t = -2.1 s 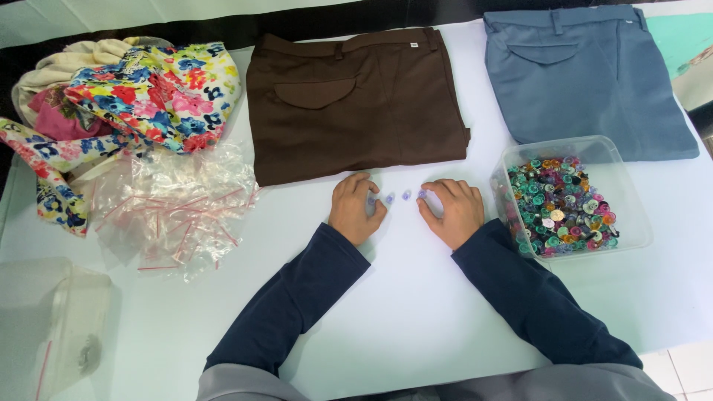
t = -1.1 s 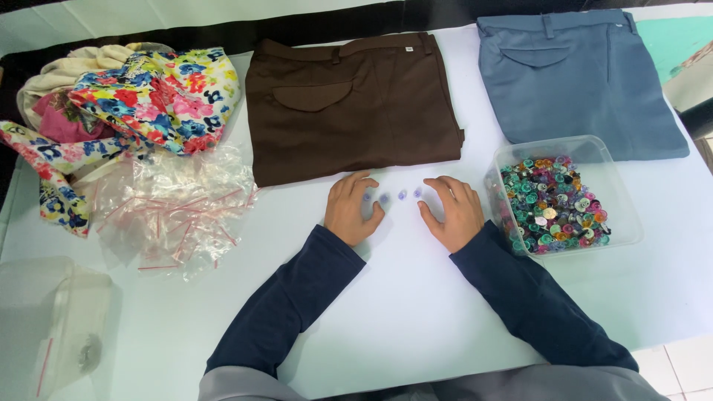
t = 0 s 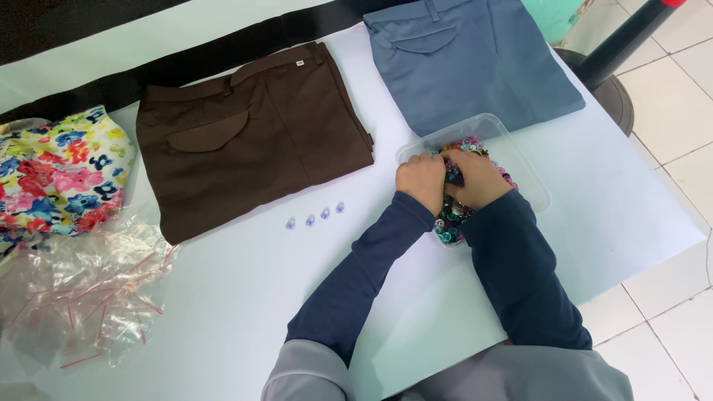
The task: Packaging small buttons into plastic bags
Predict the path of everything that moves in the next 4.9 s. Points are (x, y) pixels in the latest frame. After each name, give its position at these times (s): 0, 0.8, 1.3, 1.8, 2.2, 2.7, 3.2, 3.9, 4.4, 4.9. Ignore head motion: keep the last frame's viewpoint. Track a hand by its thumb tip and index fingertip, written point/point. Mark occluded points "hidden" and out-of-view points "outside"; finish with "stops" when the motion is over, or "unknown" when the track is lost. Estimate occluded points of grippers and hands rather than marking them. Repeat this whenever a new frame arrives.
small translucent purple button: hidden hidden hidden hidden hidden (359, 231) (262, 236) (266, 235) stops
left hand: (429, 178)/(431, 172) (440, 161)/(435, 151) (444, 167)/(440, 149) (443, 170)/(443, 146) (450, 169)/(458, 155) (361, 229)/(357, 228) (262, 241)/(257, 234) (274, 242)/(267, 232) stops
right hand: (439, 187)/(437, 154) (457, 150)/(448, 143) (455, 164)/(449, 160) (460, 162)/(451, 156) (458, 165)/(463, 142) (359, 238)/(351, 221) (311, 234)/(303, 215) (285, 230)/(286, 223) stops

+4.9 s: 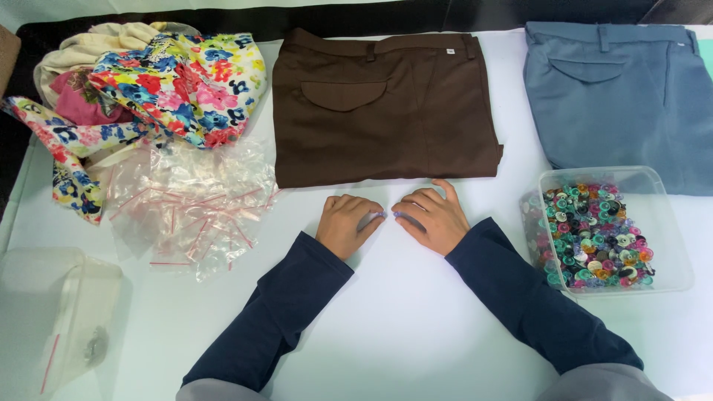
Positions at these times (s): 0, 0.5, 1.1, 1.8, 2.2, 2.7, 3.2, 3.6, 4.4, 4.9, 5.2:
left hand: (380, 218)/(380, 212) (382, 221)/(381, 209) (379, 219)/(381, 213) (379, 219)/(379, 208) (396, 218)/(392, 207) (396, 217)/(394, 206) (381, 222)/(386, 203) (378, 221)/(384, 204) (395, 232)/(402, 219) (581, 256)/(587, 239) (572, 238)/(577, 215)
right hand: (396, 217)/(395, 209) (413, 217)/(406, 199) (420, 215)/(411, 199) (434, 213)/(425, 202) (412, 216)/(414, 206) (411, 215)/(413, 202) (446, 216)/(441, 205) (448, 212)/(442, 201) (458, 238)/(453, 228) (620, 217)/(600, 197) (574, 228)/(575, 188)

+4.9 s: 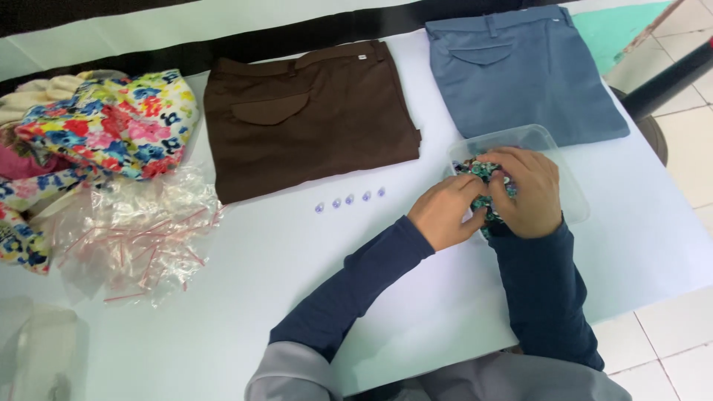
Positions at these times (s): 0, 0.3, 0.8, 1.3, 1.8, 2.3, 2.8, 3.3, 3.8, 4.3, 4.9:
small translucent purple button: hidden hidden hidden hidden hidden hidden hidden (493, 162) (374, 220) (366, 213) (365, 212)
left hand: (483, 209)/(485, 194) (489, 200)/(488, 179) (476, 185)/(481, 180) (493, 169)/(496, 162) (488, 174)/(499, 150) (479, 182)/(483, 185) (488, 180)/(491, 170) (490, 168)/(497, 156) (371, 224)/(371, 221) (364, 223)/(359, 215) (352, 212)/(350, 203)
right hand: (500, 168)/(480, 155) (491, 192)/(485, 157) (492, 193)/(494, 169) (510, 171)/(507, 154) (520, 166)/(515, 145) (500, 194)/(499, 183) (503, 173)/(505, 176) (497, 163)/(500, 166) (376, 222)/(378, 220) (364, 215)/(369, 212) (367, 210)/(369, 208)

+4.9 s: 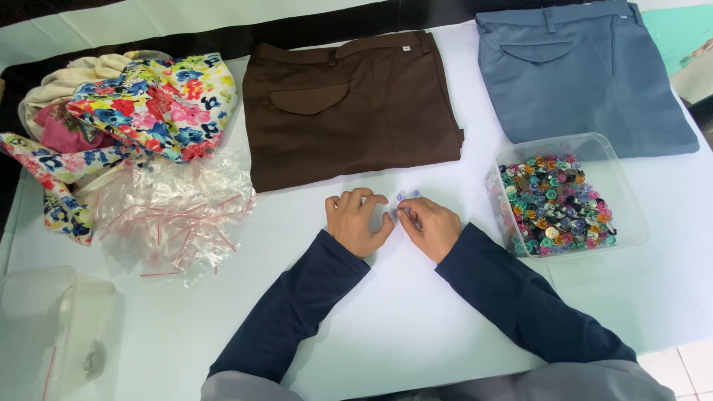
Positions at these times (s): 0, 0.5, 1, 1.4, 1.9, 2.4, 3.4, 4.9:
left hand: (384, 214)/(383, 204) (337, 219)/(336, 203) (346, 210)/(346, 202) (346, 212)/(346, 201) (407, 225)/(408, 202) (535, 205)/(540, 177) (528, 189)/(532, 173) (392, 233)/(398, 228)
right hand: (400, 213)/(401, 210) (399, 220)/(396, 205) (398, 219)/(395, 208) (400, 220)/(397, 208) (448, 213)/(446, 200) (548, 204)/(542, 183) (544, 180)/(550, 172) (429, 234)/(429, 228)

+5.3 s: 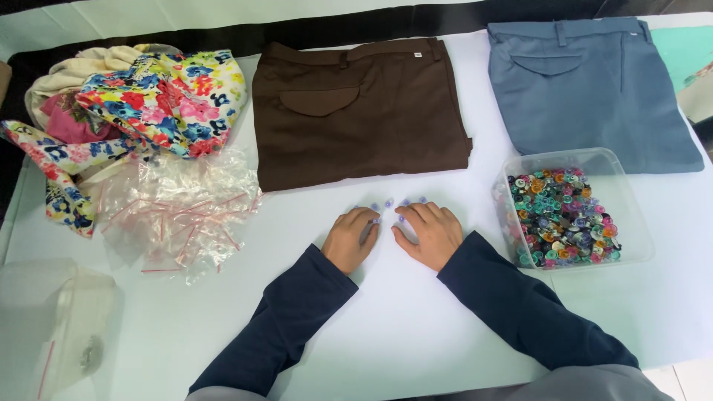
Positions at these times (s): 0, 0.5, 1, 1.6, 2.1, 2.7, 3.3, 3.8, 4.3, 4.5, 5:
left hand: (376, 225)/(378, 217) (381, 228)/(384, 219) (384, 230)/(383, 218) (355, 219)/(353, 209) (359, 217)/(354, 202) (372, 210)/(367, 204) (368, 213)/(364, 199) (343, 259)/(333, 236) (237, 237)/(216, 224) (230, 229)/(211, 216) (221, 219)/(212, 214)
right hand: (395, 226)/(398, 211) (399, 225)/(398, 215) (401, 222)/(403, 208) (424, 209)/(424, 197) (419, 209)/(423, 195) (407, 208)/(408, 199) (407, 209)/(408, 193) (355, 268)/(350, 256) (253, 249)/(240, 229) (232, 228)/(217, 207) (226, 213)/(222, 209)

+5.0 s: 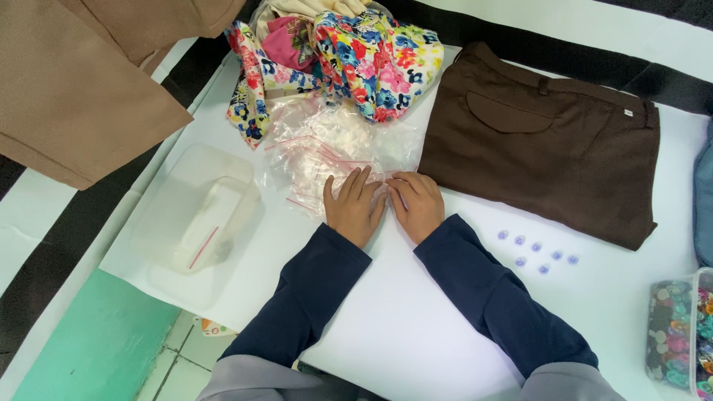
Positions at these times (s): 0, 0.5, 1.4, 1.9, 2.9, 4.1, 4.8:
small clear zip bag with red seal: (379, 187) (397, 208) (520, 281) (513, 271) (505, 254) (512, 258) (492, 240)
left hand: (384, 191)/(378, 183) (401, 210)/(405, 207) (530, 296)/(537, 261) (514, 282)/(539, 253) (505, 265)/(516, 237) (520, 273)/(526, 234) (500, 253)/(500, 222)
right hand: (390, 187)/(387, 182) (425, 184)/(434, 175) (544, 283)/(529, 255) (537, 271)/(527, 253) (517, 268)/(524, 259) (522, 268)/(522, 266) (497, 268)/(505, 248)

